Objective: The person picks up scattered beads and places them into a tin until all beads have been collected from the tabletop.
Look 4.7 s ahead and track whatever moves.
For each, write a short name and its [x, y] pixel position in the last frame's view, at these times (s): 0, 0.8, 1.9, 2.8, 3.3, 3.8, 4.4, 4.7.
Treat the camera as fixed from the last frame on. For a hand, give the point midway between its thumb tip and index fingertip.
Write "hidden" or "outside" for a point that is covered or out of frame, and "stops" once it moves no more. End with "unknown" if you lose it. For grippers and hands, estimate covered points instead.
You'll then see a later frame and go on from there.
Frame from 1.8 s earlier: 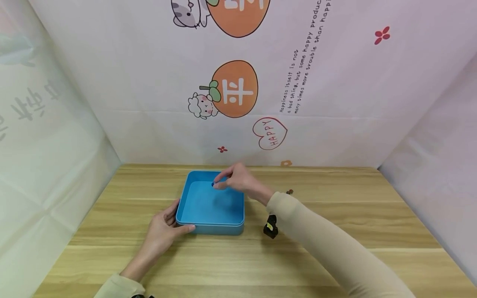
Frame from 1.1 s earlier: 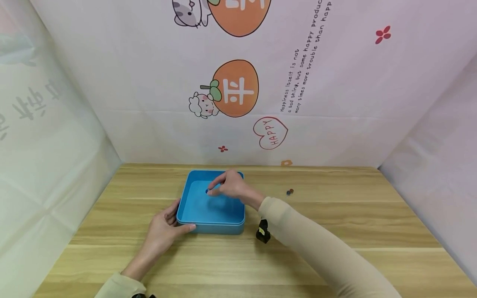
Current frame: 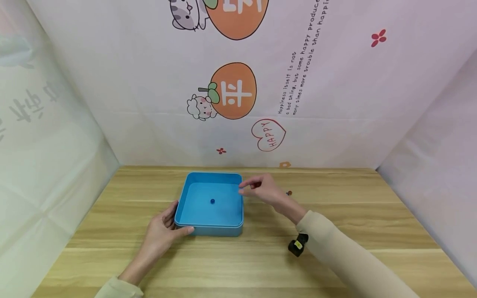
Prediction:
right hand: [244, 191] [277, 200] [300, 188] [297, 191] stops

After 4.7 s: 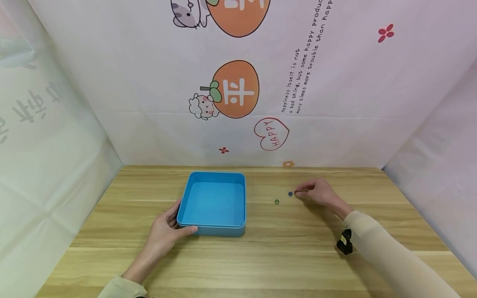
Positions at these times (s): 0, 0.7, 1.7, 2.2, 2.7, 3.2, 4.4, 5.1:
reddish brown glass bead: [295, 192] [300, 190] [289, 181] [275, 175] [256, 172] [235, 173] [213, 186] [208, 192]
right hand: [301, 193] [306, 191] [294, 182] [282, 177] [262, 173] [242, 174] [219, 186] [215, 192]

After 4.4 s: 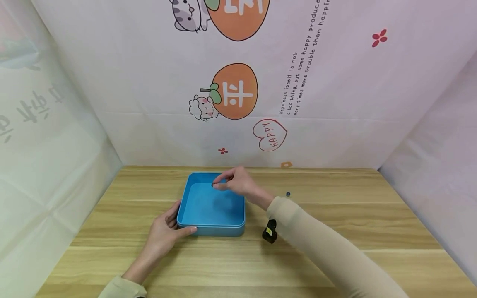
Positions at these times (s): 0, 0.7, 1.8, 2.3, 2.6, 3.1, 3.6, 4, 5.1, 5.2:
reddish brown glass bead: [213, 185] [208, 191] [238, 221] stops
right hand: [218, 186] [214, 191] [241, 183] [271, 188] [284, 186] [295, 185] [298, 187] [298, 189] [294, 193] [294, 193]

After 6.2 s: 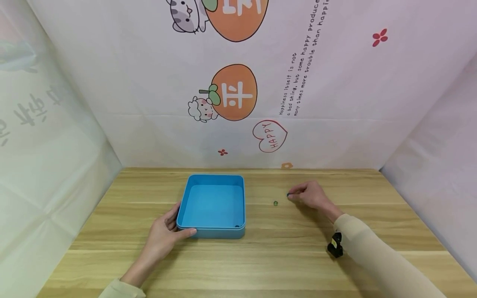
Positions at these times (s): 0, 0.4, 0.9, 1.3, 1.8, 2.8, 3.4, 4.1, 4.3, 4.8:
blue glass bead: [288, 195] [289, 194] [287, 192] [285, 189] [275, 183] [246, 177] [226, 179] [211, 190] [208, 192] [213, 210]
right hand: [294, 196] [294, 195] [293, 193] [290, 190] [281, 184] [252, 178] [232, 182] [217, 190] [215, 192] [218, 185]

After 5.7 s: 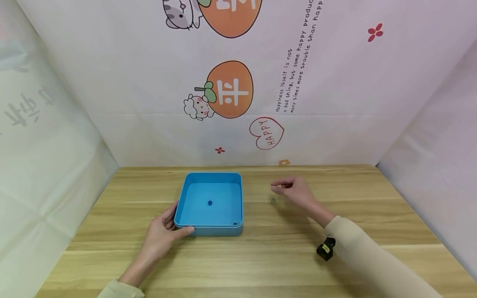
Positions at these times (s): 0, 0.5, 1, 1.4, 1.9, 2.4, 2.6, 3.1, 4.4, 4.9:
green glass bead: [273, 200] [273, 200] [273, 200] [273, 200] [273, 200] [273, 199] [273, 199] [272, 199] [270, 195] [266, 187]
right hand: [277, 186] [285, 191] [283, 196] [280, 198] [279, 200] [279, 201] [279, 201] [277, 200] [276, 195] [271, 188]

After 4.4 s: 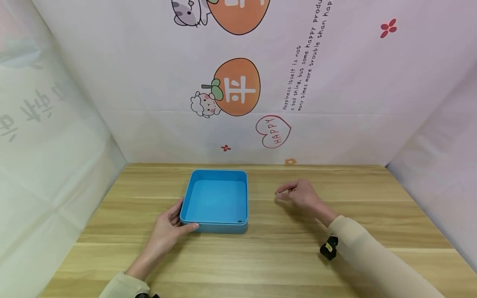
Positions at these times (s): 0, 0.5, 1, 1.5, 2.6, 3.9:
green glass bead: [276, 194] [272, 186] [260, 177] [243, 172] [215, 180] [210, 202]
right hand: [281, 194] [277, 187] [265, 179] [248, 173] [220, 181] [218, 184]

